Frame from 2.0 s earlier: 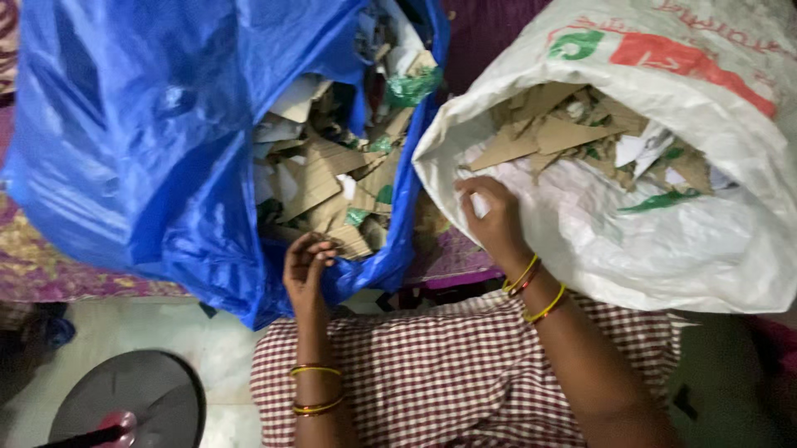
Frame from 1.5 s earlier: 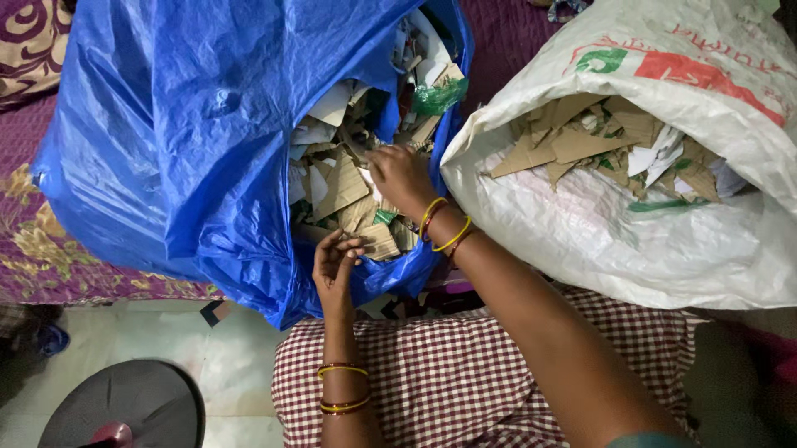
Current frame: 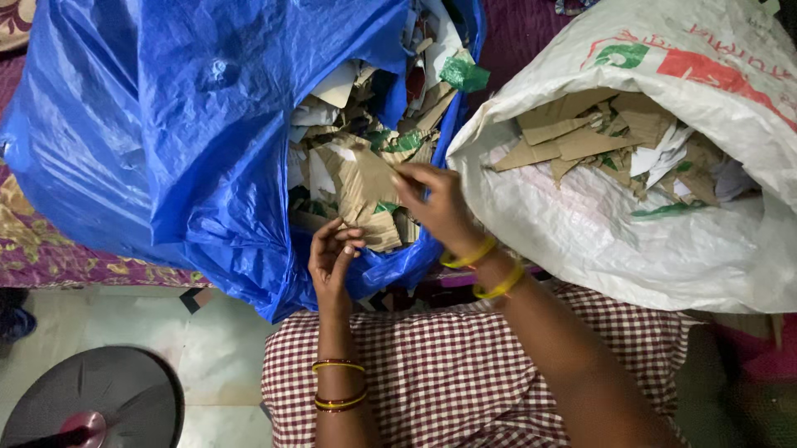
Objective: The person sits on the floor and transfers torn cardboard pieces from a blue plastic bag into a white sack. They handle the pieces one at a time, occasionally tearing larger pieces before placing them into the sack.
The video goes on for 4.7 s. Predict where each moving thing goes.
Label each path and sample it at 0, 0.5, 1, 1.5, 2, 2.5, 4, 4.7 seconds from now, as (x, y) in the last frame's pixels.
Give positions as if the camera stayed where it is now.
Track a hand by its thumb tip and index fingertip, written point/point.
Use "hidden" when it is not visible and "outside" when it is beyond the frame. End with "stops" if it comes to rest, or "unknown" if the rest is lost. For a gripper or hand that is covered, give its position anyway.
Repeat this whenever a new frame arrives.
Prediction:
large brown cardboard scrap: (367, 182) (561, 138) hidden hidden hidden hidden hidden hidden
corrugated cardboard wedge: hidden (344, 186) (344, 186) (359, 175) (368, 150) (491, 211) (583, 119) (583, 119)
green-taped cardboard scrap: hidden hidden hidden hidden (408, 194) (408, 194) (408, 194) (388, 194)
left hand: (352, 245)/(341, 221) (348, 258)/(335, 238) (367, 213)/(358, 199) (358, 184)/(351, 169) (360, 156)/(355, 158) (472, 220)/(473, 221) (385, 213)/(374, 204) (387, 208)/(350, 189)
right hand: (395, 185)/(391, 173) (572, 153)/(569, 143) (517, 173)/(513, 167) (511, 179)/(506, 172) (517, 183)/(510, 174) (507, 200)/(506, 203) (580, 148)/(576, 140) (564, 154)/(560, 147)

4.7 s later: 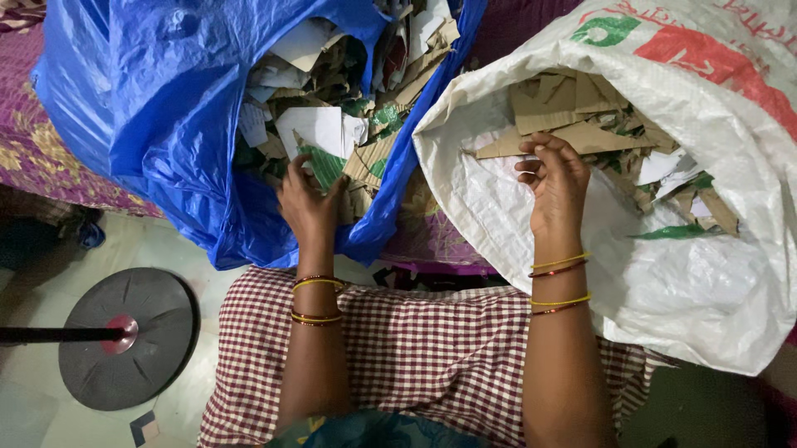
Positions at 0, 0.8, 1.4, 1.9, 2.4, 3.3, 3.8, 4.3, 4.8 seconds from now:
green-taped cardboard scrap: (324, 165) (440, 203) (587, 89) (587, 89) (587, 89) hidden hidden hidden hidden
pointed cardboard scrap with green patch: (370, 162) (370, 162) (363, 152) (365, 164) (401, 179) (577, 100) stops
small squarish cardboard scrap: hidden hidden hidden hidden hidden (334, 203) (309, 170) (452, 178) (608, 104)
left hand: (344, 182)/(305, 157) (416, 203)/(398, 179) (347, 175)/(339, 161) (351, 183)/(332, 161) (373, 188)/(348, 165) (335, 205)/(328, 185) (296, 186)/(294, 182) (397, 205)/(394, 197) (372, 202)/(371, 179)
right hand: (540, 148)/(536, 139) (461, 217)/(459, 220) (522, 150)/(525, 137) (476, 166)/(471, 157) (444, 186)/(433, 175) (533, 144)/(528, 136) (503, 149)/(496, 144) (473, 188)/(470, 182) (567, 144)/(572, 131)

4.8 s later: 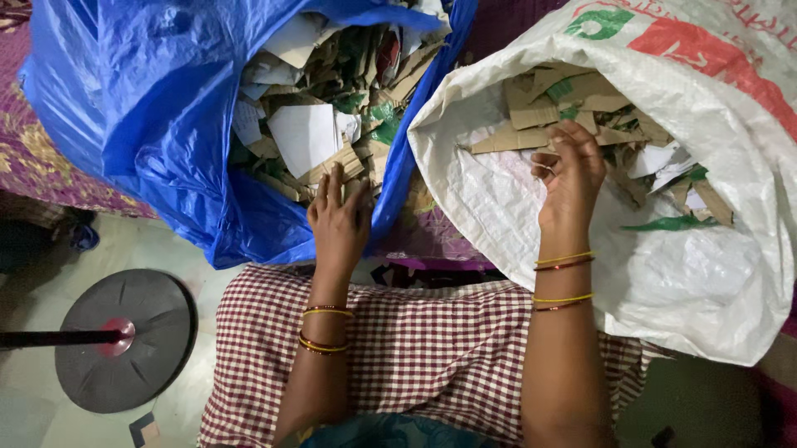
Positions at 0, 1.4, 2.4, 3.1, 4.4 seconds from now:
small ridged cardboard scrap: (339, 165) (575, 131) (575, 131) hidden hidden
long triangular cardboard scrap: hidden (352, 196) (362, 181) (527, 129) (527, 129)
white paper piece: (308, 136) (308, 136) (308, 136) (310, 144) (404, 176)
left hand: (366, 203)/(365, 180) (345, 208)/(344, 185) (338, 189)/(333, 194) (337, 196)/(320, 178) (351, 195)/(363, 190)
right hand: (559, 140)/(564, 127) (593, 142)/(604, 123) (464, 169)/(455, 165) (564, 142)/(579, 126) (463, 177)/(453, 164)

